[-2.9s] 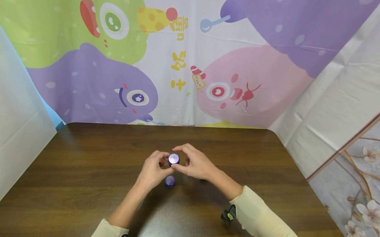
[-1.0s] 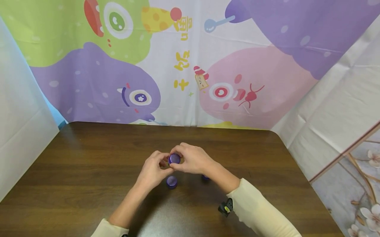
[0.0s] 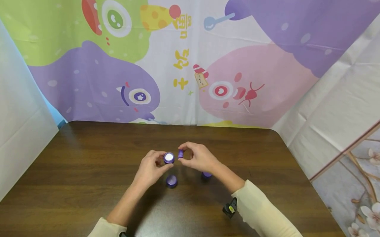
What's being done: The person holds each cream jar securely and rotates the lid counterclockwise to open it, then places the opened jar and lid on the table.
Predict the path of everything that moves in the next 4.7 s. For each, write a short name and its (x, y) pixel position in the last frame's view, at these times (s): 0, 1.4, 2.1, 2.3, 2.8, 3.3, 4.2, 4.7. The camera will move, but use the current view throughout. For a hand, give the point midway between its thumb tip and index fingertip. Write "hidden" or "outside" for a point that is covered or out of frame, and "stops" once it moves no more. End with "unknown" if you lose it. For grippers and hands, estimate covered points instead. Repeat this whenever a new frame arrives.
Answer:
purple jar lid with white liner: (181, 154) (180, 159) (177, 162) stops
right hand: (178, 153) (178, 157) (175, 159) (175, 159) (175, 160) (176, 160) (178, 153) (186, 149)

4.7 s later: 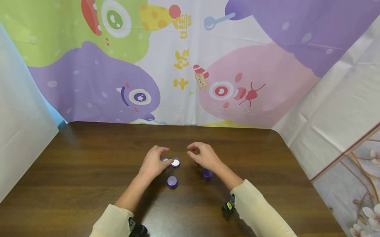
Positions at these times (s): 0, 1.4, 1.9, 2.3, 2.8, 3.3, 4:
left hand: (170, 153) (190, 156) (192, 158) (194, 158) (194, 161) (195, 158) (195, 155)
right hand: (186, 149) (201, 156) (200, 156) (200, 157) (199, 157) (199, 155) (197, 153)

